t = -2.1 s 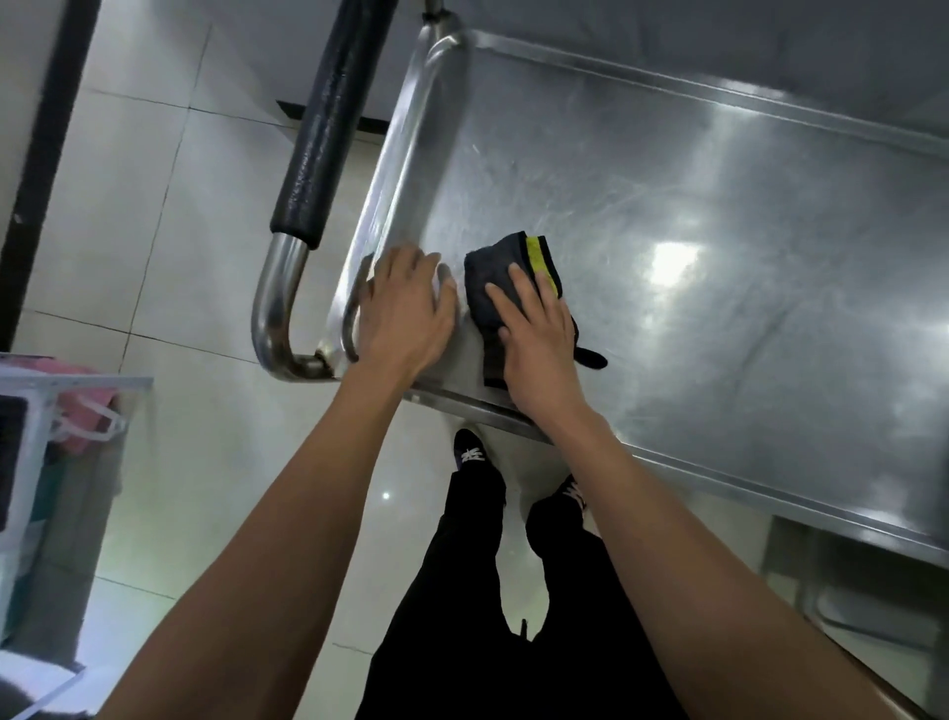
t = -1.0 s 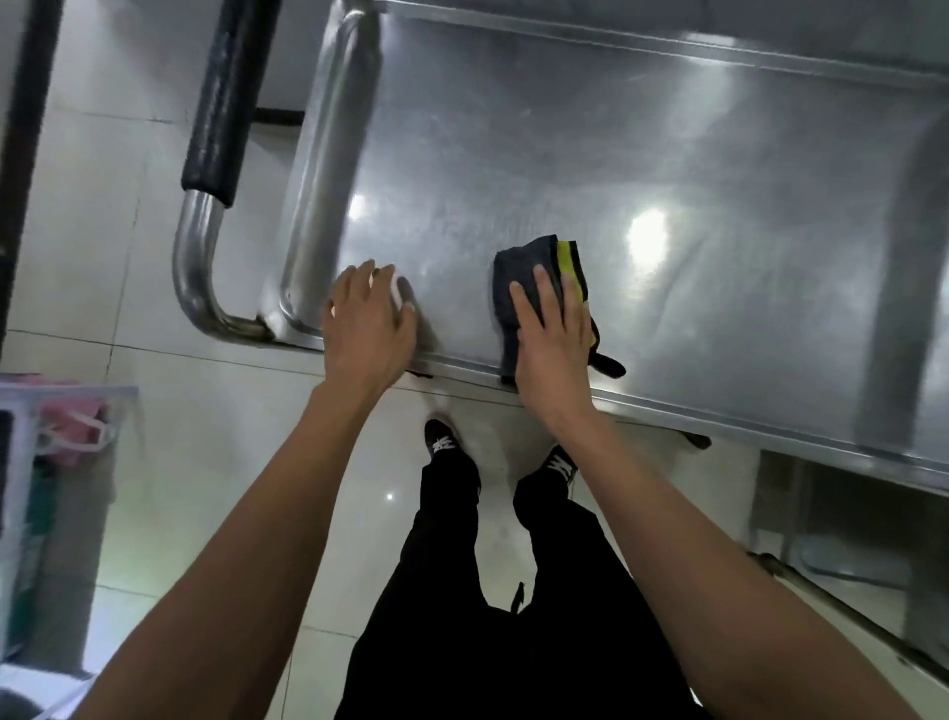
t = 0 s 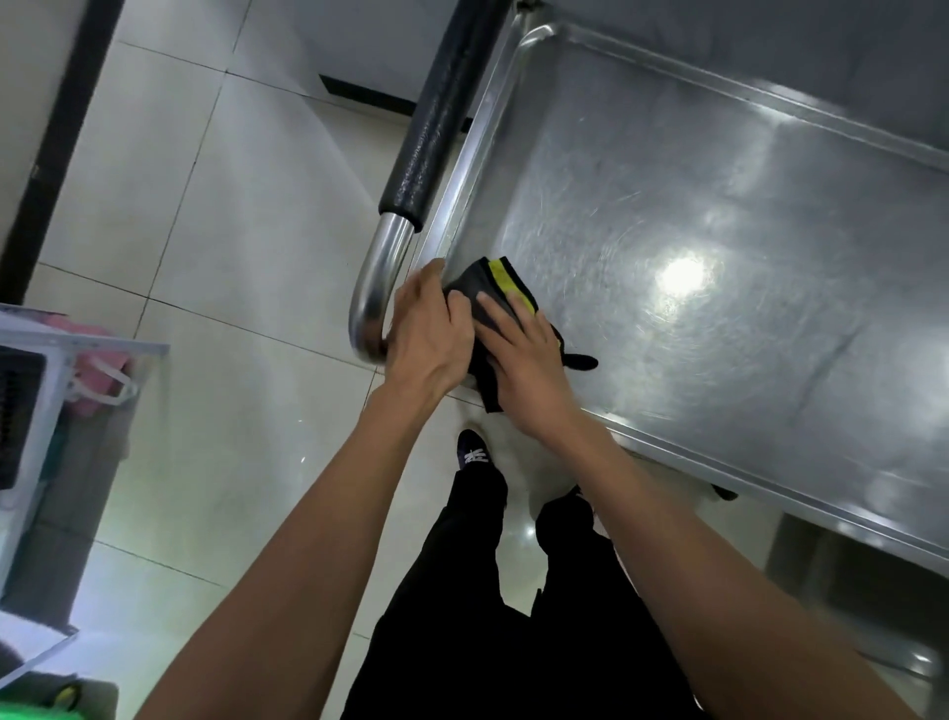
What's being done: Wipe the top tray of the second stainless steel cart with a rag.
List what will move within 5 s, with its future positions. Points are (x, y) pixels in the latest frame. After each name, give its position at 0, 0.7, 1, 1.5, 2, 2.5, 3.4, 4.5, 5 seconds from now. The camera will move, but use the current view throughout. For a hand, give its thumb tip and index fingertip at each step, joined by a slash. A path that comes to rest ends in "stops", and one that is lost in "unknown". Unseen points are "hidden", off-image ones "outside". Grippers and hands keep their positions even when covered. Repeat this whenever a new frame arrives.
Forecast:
dark gray rag with yellow stripe: (501, 330) (517, 332) (510, 329) (498, 339) (501, 337) (503, 331) (535, 275) (575, 286) (575, 337)
left hand: (450, 290)/(440, 260) (480, 304)/(468, 292) (482, 280)/(476, 275) (513, 285)/(508, 257) (551, 228)/(550, 210) (550, 181)/(539, 185) (536, 164)/(533, 175) (538, 207)/(521, 175) (565, 214)/(575, 198)
right hand: (496, 362)/(471, 316) (506, 359)/(493, 307) (498, 340)/(500, 293) (467, 356)/(495, 321) (484, 349)/(502, 309) (487, 345)/(498, 307) (519, 288)/(531, 249) (560, 299)/(572, 260) (563, 348)/(574, 311)

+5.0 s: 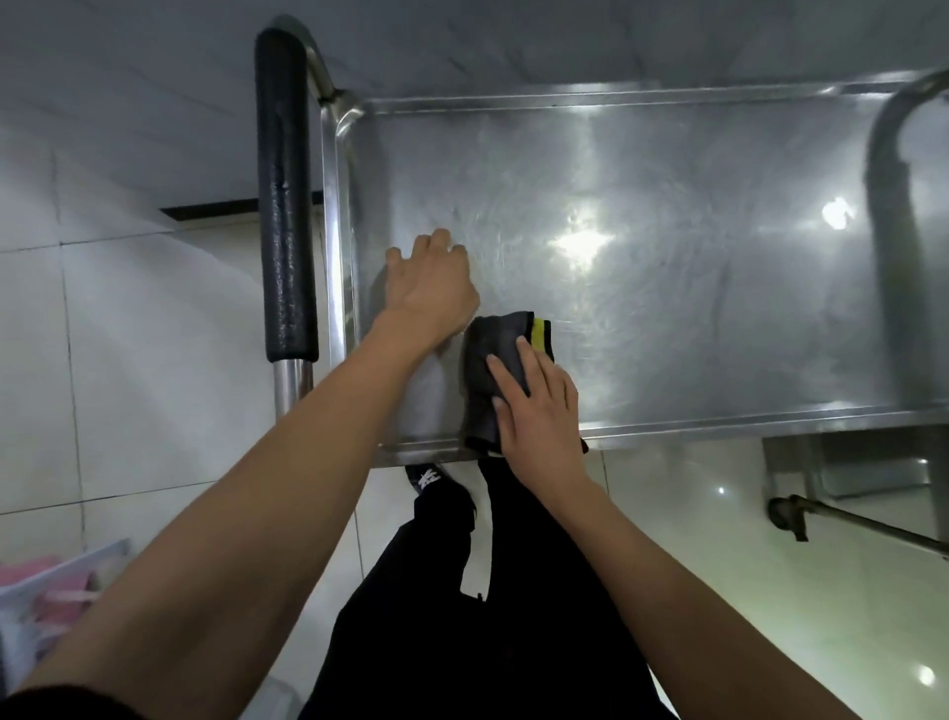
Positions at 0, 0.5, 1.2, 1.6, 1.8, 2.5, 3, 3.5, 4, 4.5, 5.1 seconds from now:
dark gray rag with yellow stripe: (510, 383) (504, 159) (566, 361) (569, 378) (581, 312) (561, 152) (645, 384) (653, 336) (628, 133) (680, 247) (715, 355)
left hand: (449, 282)/(452, 261) (443, 276)/(451, 259) (458, 282)/(449, 260) (497, 240)/(497, 224) (492, 244)/(494, 238) (505, 253)/(496, 236) (581, 260)/(568, 229) (572, 258)/(583, 243) (571, 257)/(579, 246) (594, 263)/(583, 236) (636, 244)/(636, 222)
right hand: (504, 398)/(498, 360) (497, 166)/(488, 130) (557, 388)/(549, 341) (552, 387)/(554, 345) (562, 317)/(564, 274) (543, 157)/(538, 119) (623, 394)/(628, 346) (632, 343)/(638, 296) (609, 134)/(614, 91) (661, 250)/(669, 205) (692, 361)/(702, 312)

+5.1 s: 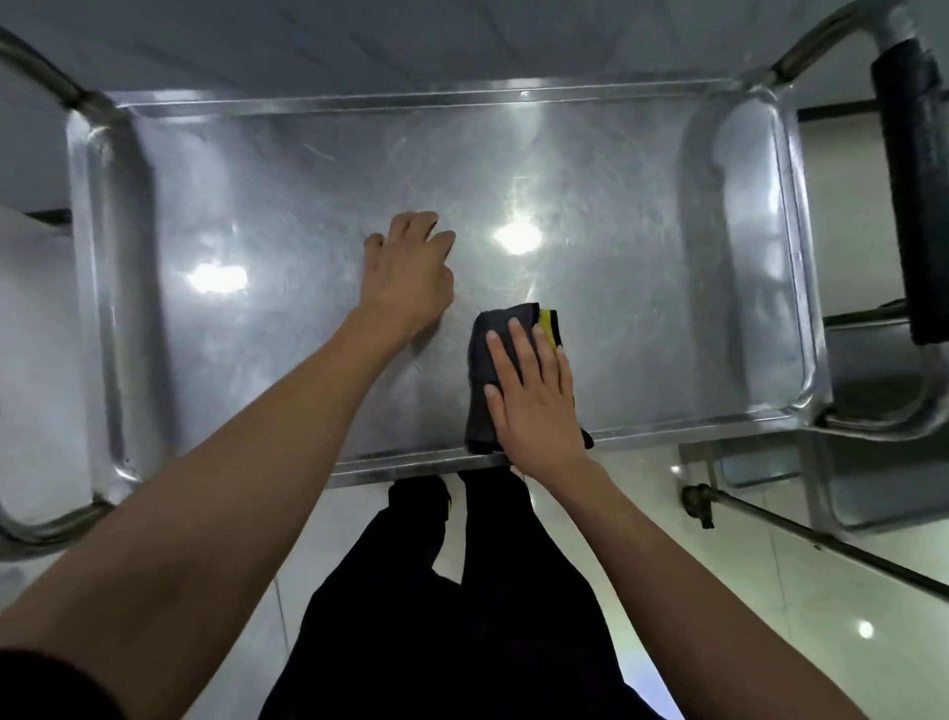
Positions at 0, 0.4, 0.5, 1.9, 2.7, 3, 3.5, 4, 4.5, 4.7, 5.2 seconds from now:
dark gray rag with yellow stripe: (517, 379) (507, 198) (501, 153) (582, 254) (634, 282) (660, 390) (665, 250) (666, 140) (739, 345) (746, 361) (738, 140)
left hand: (435, 263)/(443, 238) (428, 268)/(443, 249) (431, 265)/(442, 249) (507, 266)/(522, 238) (531, 268)/(521, 235) (597, 247)/(596, 216) (586, 242)/(591, 234) (600, 243)/(591, 232) (676, 249)/(669, 237) (669, 250)/(665, 253) (658, 253)/(665, 250)
right hand: (495, 386)/(504, 335) (486, 203)/(489, 158) (482, 157)/(484, 110) (561, 258)/(567, 210) (611, 290)/(620, 239) (640, 404)/(649, 352) (644, 255)/(651, 206) (648, 141)/(655, 94) (720, 348)/(735, 301) (726, 364)/(742, 319) (723, 131)/(740, 87)

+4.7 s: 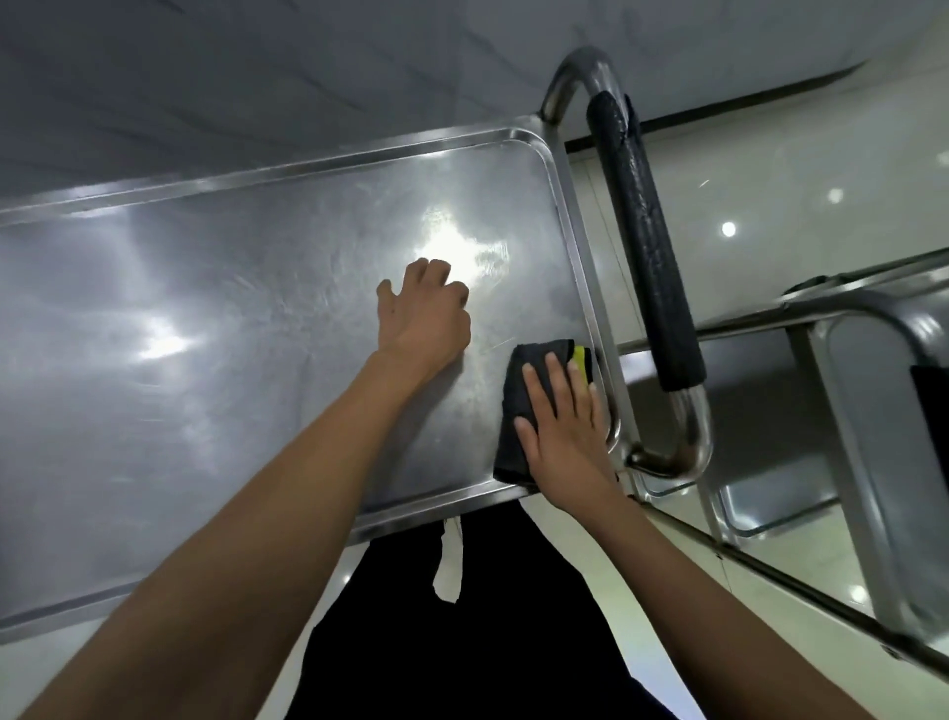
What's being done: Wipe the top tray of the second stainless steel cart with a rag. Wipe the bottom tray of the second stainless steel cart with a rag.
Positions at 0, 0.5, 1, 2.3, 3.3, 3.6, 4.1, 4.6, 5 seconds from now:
dark gray rag with yellow stripe: (546, 413) (514, 187) (529, 254) (469, 546) (257, 575) (225, 519) (216, 492) (206, 488) (166, 491)
left hand: (449, 311)/(455, 310) (442, 313)/(457, 306) (448, 309)/(456, 296) (330, 671)/(337, 626) (144, 636)/(152, 616) (157, 575)/(158, 548) (158, 544)/(159, 536) (146, 556)/(150, 540) (145, 559)/(136, 545)
right hand: (526, 418)/(538, 369) (494, 182)/(505, 136) (511, 250)/(524, 206) (453, 577)/(436, 531) (243, 583)/(241, 542) (207, 526)/(204, 489) (207, 498)/(194, 473) (193, 499)/(184, 474) (154, 504)/(137, 480)

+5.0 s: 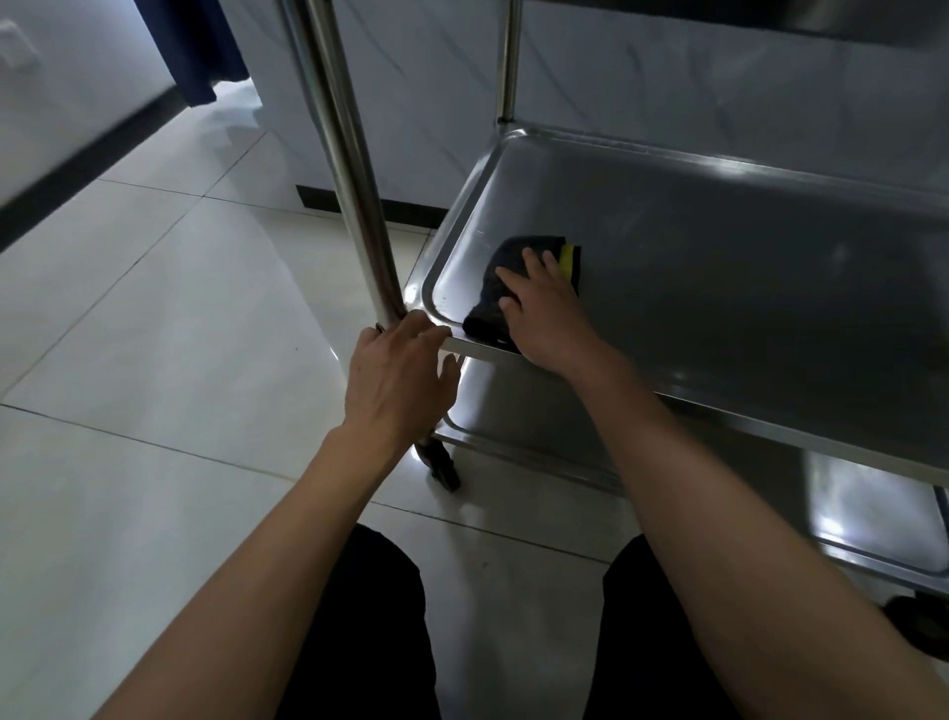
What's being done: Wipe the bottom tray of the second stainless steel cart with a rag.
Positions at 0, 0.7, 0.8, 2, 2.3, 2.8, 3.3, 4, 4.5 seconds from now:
dark gray rag with yellow stripe: (523, 292) (528, 297) (556, 302) (689, 327) (546, 291) (532, 293) (681, 330) (765, 354) (758, 367)
left hand: (445, 355)/(444, 334) (451, 355)/(443, 341) (478, 352)/(472, 345) (528, 336)/(525, 341) (487, 343)/(475, 286) (484, 371)/(482, 302) (622, 351)/(607, 348) (665, 370)/(654, 373) (658, 390)/(646, 392)
right hand: (507, 293)/(503, 261) (516, 300)/(508, 264) (544, 306)/(537, 269) (678, 328)/(670, 291) (534, 300)/(521, 264) (523, 299)/(509, 264) (676, 337)/(664, 299) (759, 360)/(745, 324) (754, 376)/(739, 336)

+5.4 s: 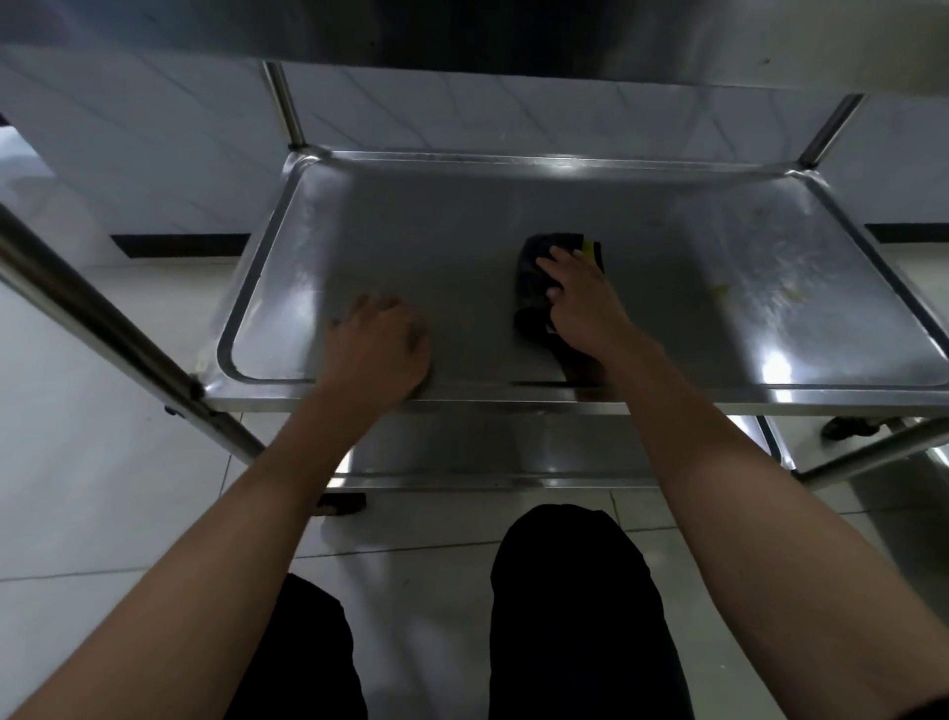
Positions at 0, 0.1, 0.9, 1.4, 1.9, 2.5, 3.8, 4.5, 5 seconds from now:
dark gray rag with yellow stripe: (558, 288) (558, 288) (320, 264) (322, 265) (507, 279) (576, 334) (557, 334) (629, 328) (765, 326)
left hand: (419, 334)/(412, 330) (383, 328)/(370, 328) (314, 363)/(315, 346) (302, 358)/(302, 338) (454, 343)/(444, 345) (483, 346)/(471, 340) (492, 365)/(493, 352) (554, 347)/(541, 347) (734, 325)/(720, 327)
right hand: (550, 296)/(545, 258) (552, 289)/(544, 253) (302, 265)/(297, 238) (306, 263)/(297, 238) (496, 275)/(488, 251) (571, 340)/(555, 309) (548, 333)/(539, 298) (607, 321)/(598, 285) (747, 316)/(737, 284)

